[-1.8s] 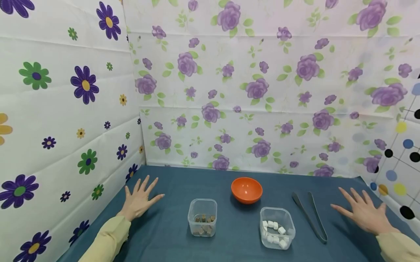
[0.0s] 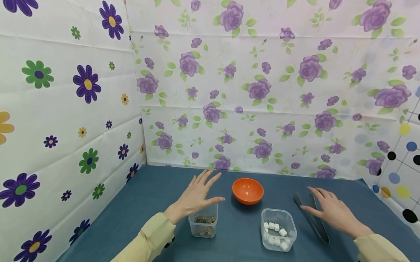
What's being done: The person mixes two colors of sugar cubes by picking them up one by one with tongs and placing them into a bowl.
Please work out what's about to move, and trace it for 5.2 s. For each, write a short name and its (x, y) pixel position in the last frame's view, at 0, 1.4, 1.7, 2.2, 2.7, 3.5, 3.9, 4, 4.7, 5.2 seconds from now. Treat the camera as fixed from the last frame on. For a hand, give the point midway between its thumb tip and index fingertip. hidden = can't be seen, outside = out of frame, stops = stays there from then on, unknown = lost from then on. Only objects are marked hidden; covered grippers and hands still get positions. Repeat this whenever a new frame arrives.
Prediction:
metal tongs: (313, 218) (313, 218) (313, 218) (312, 217) (312, 215) (315, 205) (315, 197) (314, 195) (307, 206) (303, 216)
left hand: (218, 184) (255, 204) (259, 209) (263, 214) (266, 217) stops
right hand: (300, 196) (307, 207) (307, 210) (307, 213) (308, 217) (308, 209) (307, 202) (306, 201) (303, 207) (300, 218)

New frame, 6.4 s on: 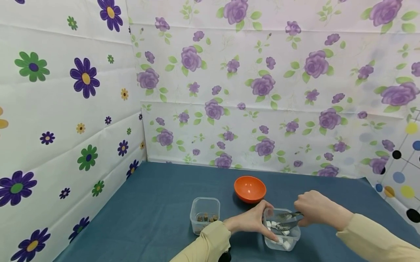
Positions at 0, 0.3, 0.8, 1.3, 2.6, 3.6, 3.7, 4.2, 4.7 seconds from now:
metal tongs: (295, 219) (293, 219) (294, 220) (300, 216) (284, 183) (283, 181) (287, 181) (307, 191) (306, 209)
right hand: (297, 219) (294, 220) (295, 221) (301, 219) (284, 186) (283, 186) (288, 187) (310, 195) (310, 212)

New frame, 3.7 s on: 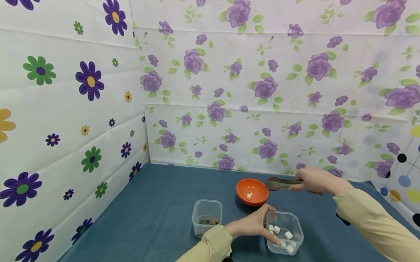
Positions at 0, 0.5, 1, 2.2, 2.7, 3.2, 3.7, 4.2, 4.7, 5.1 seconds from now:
metal tongs: (290, 184) (310, 193) (309, 212) (296, 223) (302, 221) (313, 205) (296, 191) (285, 189) (286, 190) (297, 191)
white sugar cube: (276, 229) (276, 229) (276, 229) hidden hidden (286, 207) (272, 191) (263, 189) (248, 196) (248, 196)
right hand: (291, 189) (314, 198) (313, 216) (297, 224) (304, 223) (317, 210) (298, 196) (286, 193) (286, 195) (296, 196)

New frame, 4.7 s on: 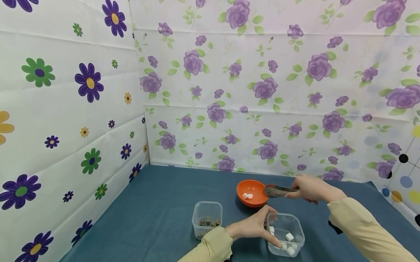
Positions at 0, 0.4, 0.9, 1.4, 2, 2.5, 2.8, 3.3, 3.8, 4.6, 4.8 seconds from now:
metal tongs: (287, 191) (297, 192) (307, 194) (313, 200) (310, 214) (303, 224) (300, 224) (297, 223) stops
right hand: (287, 197) (297, 197) (305, 200) (311, 207) (308, 219) (304, 228) (302, 228) (298, 226) stops

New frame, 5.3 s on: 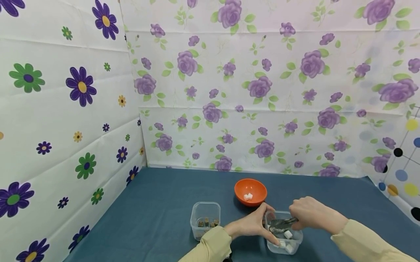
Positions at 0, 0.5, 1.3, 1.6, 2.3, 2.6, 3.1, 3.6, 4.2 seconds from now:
metal tongs: (291, 222) (297, 220) (310, 209) (310, 202) (295, 189) (289, 188) (286, 189) (297, 191) (310, 201)
white sugar cube: hidden (272, 223) (281, 209) (280, 200) (271, 188) (265, 187) (247, 194) stops
right hand: (291, 223) (298, 223) (314, 214) (313, 206) (299, 192) (291, 190) (287, 193) (299, 195) (311, 207)

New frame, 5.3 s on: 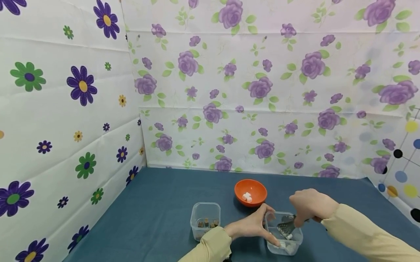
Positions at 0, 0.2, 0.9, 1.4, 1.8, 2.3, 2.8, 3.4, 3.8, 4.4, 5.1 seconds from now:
metal tongs: (294, 222) (293, 222) (293, 224) (296, 220) (300, 220) (306, 219) (309, 206) (298, 193) (288, 189) (282, 190) (293, 189)
white sugar cube: (289, 237) (289, 237) (287, 234) (284, 227) hidden hidden hidden hidden hidden hidden (251, 197)
right hand: (295, 219) (294, 219) (294, 221) (299, 223) (303, 225) (312, 224) (312, 213) (300, 200) (291, 195) (283, 194) (295, 195)

